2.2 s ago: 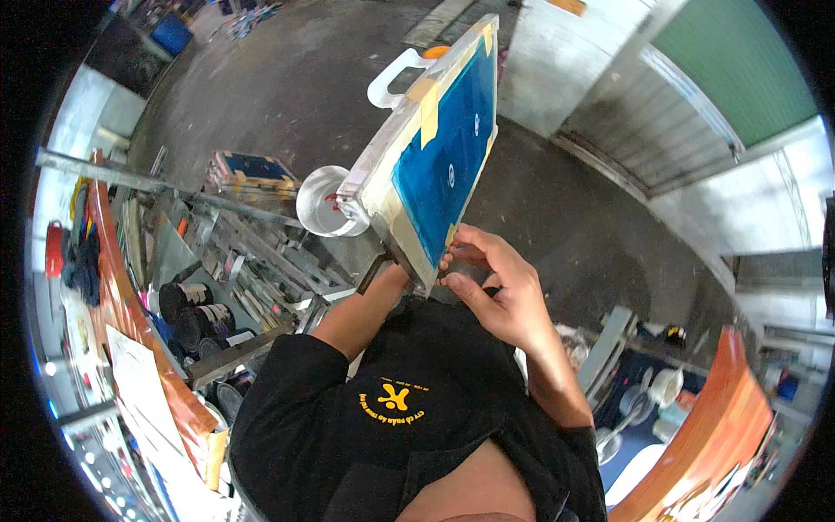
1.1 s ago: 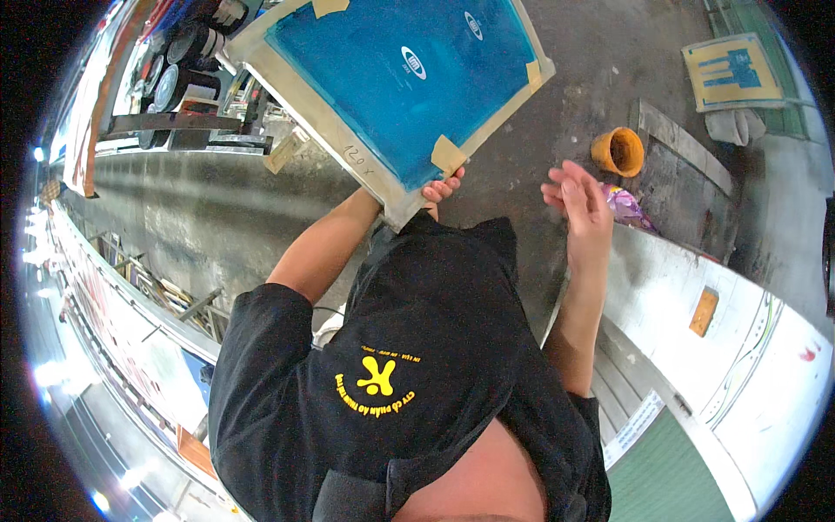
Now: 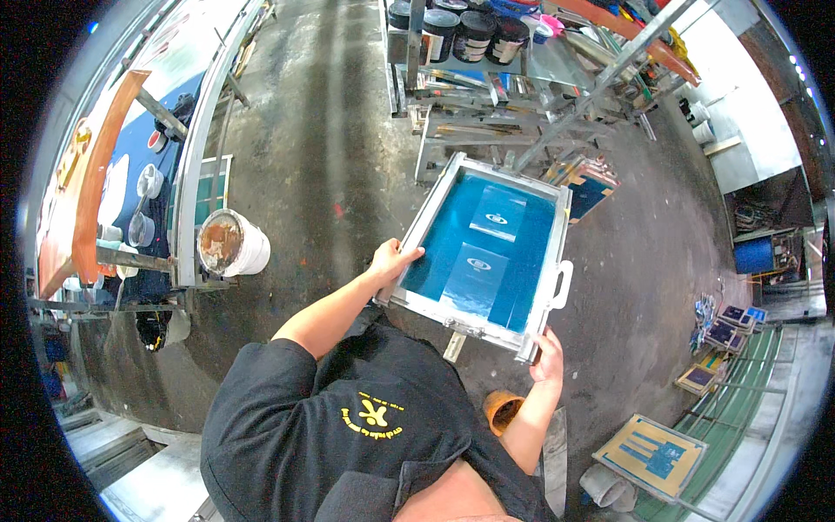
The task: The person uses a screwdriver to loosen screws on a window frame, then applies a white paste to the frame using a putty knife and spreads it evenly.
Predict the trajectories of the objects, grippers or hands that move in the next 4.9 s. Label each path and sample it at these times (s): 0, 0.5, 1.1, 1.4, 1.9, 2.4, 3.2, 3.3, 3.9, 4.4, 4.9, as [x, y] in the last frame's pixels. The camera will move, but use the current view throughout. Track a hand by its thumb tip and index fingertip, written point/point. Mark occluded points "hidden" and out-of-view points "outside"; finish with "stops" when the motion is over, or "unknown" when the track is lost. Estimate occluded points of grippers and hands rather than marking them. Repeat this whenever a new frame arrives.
blue mesh screen printing frame: [483, 252] [462, 181] [460, 173] [468, 178] [460, 183] [467, 183] stops
plastic cup of white paste: [127, 262] [127, 262] [127, 262] [127, 262] [127, 262] [127, 262] [127, 262] [127, 262] [125, 268] [158, 335] [263, 288]
long metal putty knife: hidden hidden hidden hidden hidden hidden [141, 289] [141, 289] [141, 297] [182, 385] [260, 363]
left hand: [422, 252]/[404, 254] [415, 194]/[407, 202] [409, 168]/[391, 167] [337, 253]/[331, 265] [345, 371]/[347, 375] [336, 365]/[331, 357] [155, 269]/[140, 287] [151, 263]/[135, 284] [139, 264]/[131, 275] [180, 336]/[166, 337] [287, 293]/[246, 288]
right hand: [536, 329]/[530, 317] [504, 278]/[499, 285] [490, 253]/[490, 261] [485, 240]/[482, 251] [475, 235]/[470, 249] [489, 290]/[490, 303] [376, 320]/[385, 320] [363, 313]/[369, 312] [366, 360]/[374, 359] [250, 334]/[262, 328] [252, 359]/[254, 368]

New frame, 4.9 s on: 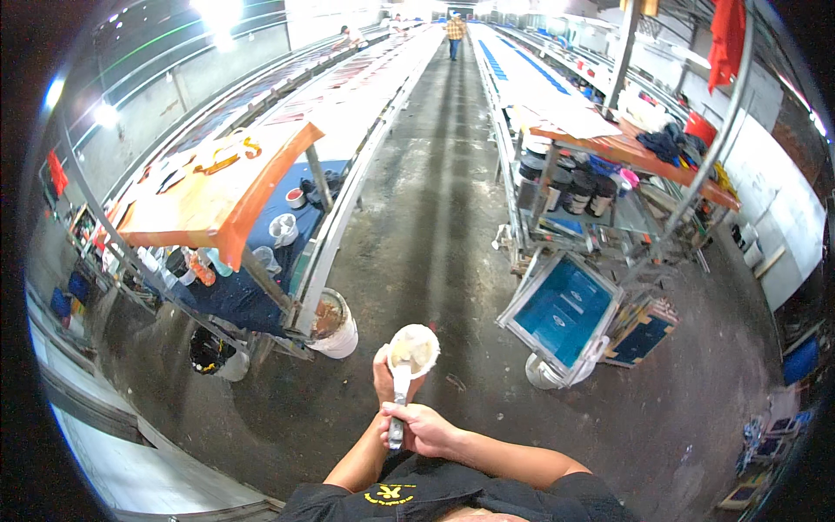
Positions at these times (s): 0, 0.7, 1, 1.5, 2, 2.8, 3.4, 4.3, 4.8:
plastic cup of white paste: [412, 351] [539, 354] [543, 337] [521, 327] [533, 325] [516, 309] [510, 314] [521, 304] [515, 306]
long metal putty knife: [398, 407] [587, 361] [590, 331] [563, 334] [575, 315] [546, 318] [555, 289] [569, 307] [562, 315]
left hand: [422, 366]/[388, 349] [522, 369]/[536, 340] [519, 322]/[542, 337] [488, 309]/[514, 316] [502, 303]/[530, 314] [486, 291]/[506, 292] [477, 289]/[495, 293] [496, 282]/[514, 292] [492, 279]/[509, 288]
right hand: [387, 403]/[382, 413] [599, 380]/[609, 391] [615, 341]/[610, 333] [582, 335]/[579, 339] [596, 324]/[593, 321] [577, 321]/[579, 322] [570, 303]/[571, 300] [582, 325]/[584, 324] [577, 330]/[580, 334]

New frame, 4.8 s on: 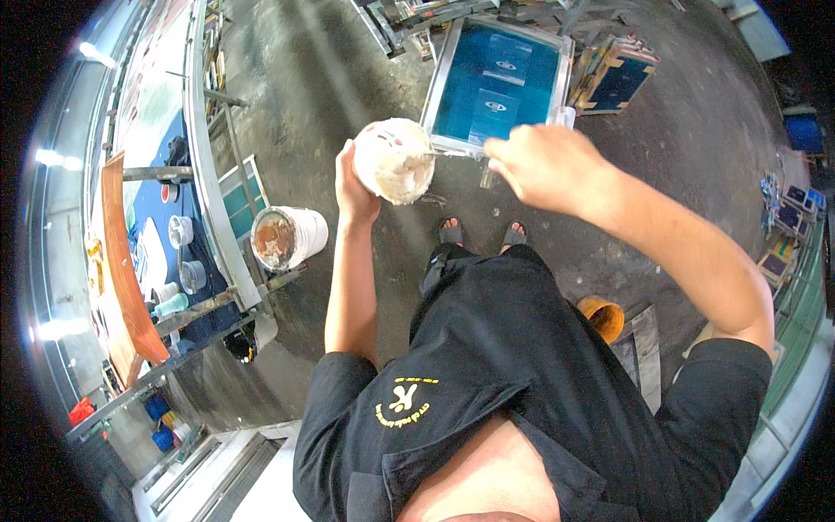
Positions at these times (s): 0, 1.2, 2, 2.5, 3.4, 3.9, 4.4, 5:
plastic cup of white paste: [393, 161] [395, 161] [406, 150] [415, 144] [430, 122] [396, 198] [367, 247] [378, 225]
long metal putty knife: [459, 154] [455, 177] [466, 167] [488, 178] [516, 158] [526, 122] [516, 144] [528, 151]
left hand: [347, 141]/[382, 128] [348, 153]/[374, 126] [363, 142]/[386, 119] [366, 126]/[395, 100] [392, 127]/[422, 105] [375, 201]/[399, 184] [345, 250]/[369, 233] [355, 226]/[383, 212]
right hand: [497, 167]/[507, 165] [487, 177]/[498, 175] [498, 178]/[505, 167] [521, 178]/[515, 189] [553, 162]/[535, 171] [566, 145]/[554, 143] [536, 164]/[536, 151] [547, 171]/[547, 158]

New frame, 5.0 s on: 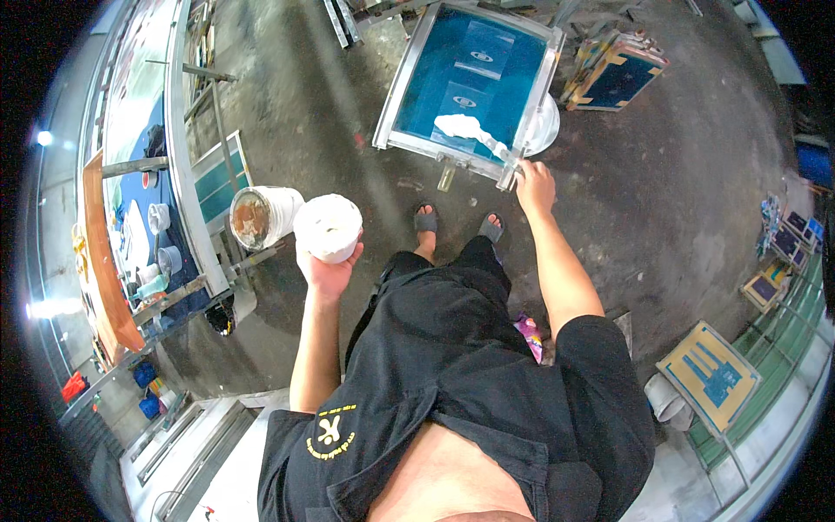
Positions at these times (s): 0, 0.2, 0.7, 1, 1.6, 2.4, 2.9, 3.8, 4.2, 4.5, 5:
plastic cup of white paste: [327, 227] [343, 211] [397, 153] [409, 147] [390, 126] [379, 126] [369, 128] [346, 210] [328, 222] [335, 206] [340, 167]
long metal putty knife: [500, 151] [499, 154] [471, 180] [454, 201] [454, 197] [434, 169] [437, 183] [483, 138] [492, 144] [489, 164] [428, 167]
left hand: [304, 228]/[334, 212] [314, 214]/[341, 197] [357, 137]/[386, 130] [376, 127]/[405, 111] [344, 124]/[380, 101] [335, 114]/[371, 89] [317, 111]/[362, 81] [319, 215]/[340, 192] [303, 230]/[323, 207] [310, 210]/[332, 191] [313, 161]/[342, 144]
right hand: [518, 175]/[519, 161] [515, 187]/[519, 173] [510, 200]/[508, 185] [485, 215]/[477, 219] [485, 206]/[467, 220] [471, 198]/[461, 171] [471, 196]/[461, 206] [506, 167]/[505, 150] [512, 174]/[511, 157] [498, 191]/[503, 177] [471, 192]/[468, 179]

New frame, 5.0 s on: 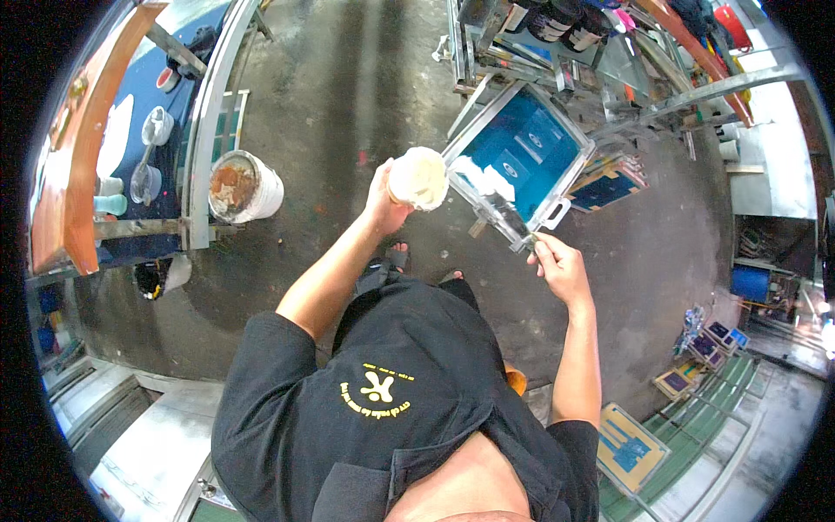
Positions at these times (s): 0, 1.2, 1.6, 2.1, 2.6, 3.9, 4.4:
plastic cup of white paste: [419, 179] [171, 286] [136, 237] [138, 219] [144, 214] [143, 222] [143, 222]
long metal putty knife: [506, 213] [136, 270] [113, 230] [117, 224] [123, 224] hidden hidden
left hand: [389, 160]/[419, 158] [171, 301]/[167, 280] [135, 251]/[135, 232] [139, 241]/[142, 221] [145, 234]/[151, 226] [295, 289]/[298, 288] [386, 287]/[385, 278]
right hand: [538, 244]/[532, 233] [400, 243]/[399, 242] [376, 237]/[379, 233] unknown

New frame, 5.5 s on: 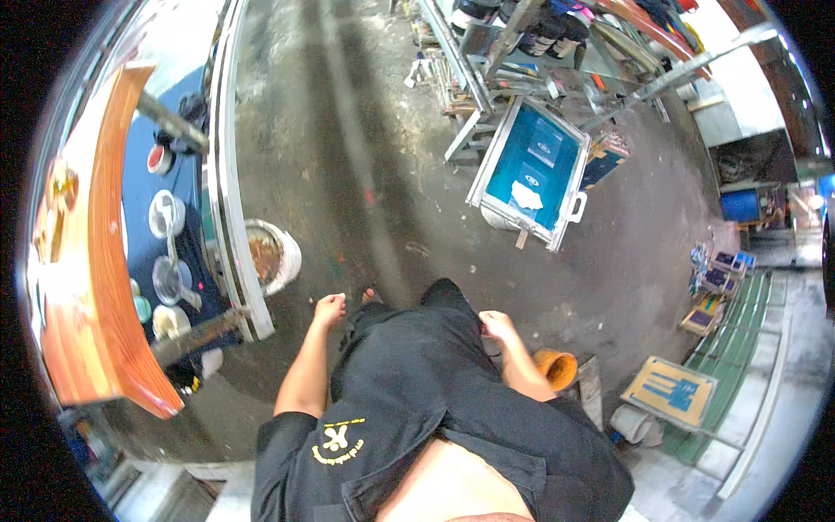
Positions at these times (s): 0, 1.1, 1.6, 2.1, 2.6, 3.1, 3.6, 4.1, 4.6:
blue mesh screen printing frame: [532, 170] [524, 176] [527, 180] [548, 135] [376, 63] [298, 3] outside outside outside
small hand squeegee: hidden [439, 35] [336, 90] [339, 171] [323, 162] [269, 61] [243, 9] outside outside
left hand: [344, 293]/[344, 298] [447, 41]/[441, 34] [348, 91]/[362, 87] [321, 161]/[344, 166] [292, 147]/[315, 150] [236, 57]/[258, 52] [221, 7]/[232, 7] outside outside
right hand: [479, 314]/[477, 314] [562, 221]/[543, 231] [572, 215]/[557, 220] [597, 198]/[587, 192] [467, 77]/[465, 85] outside outside outside outside

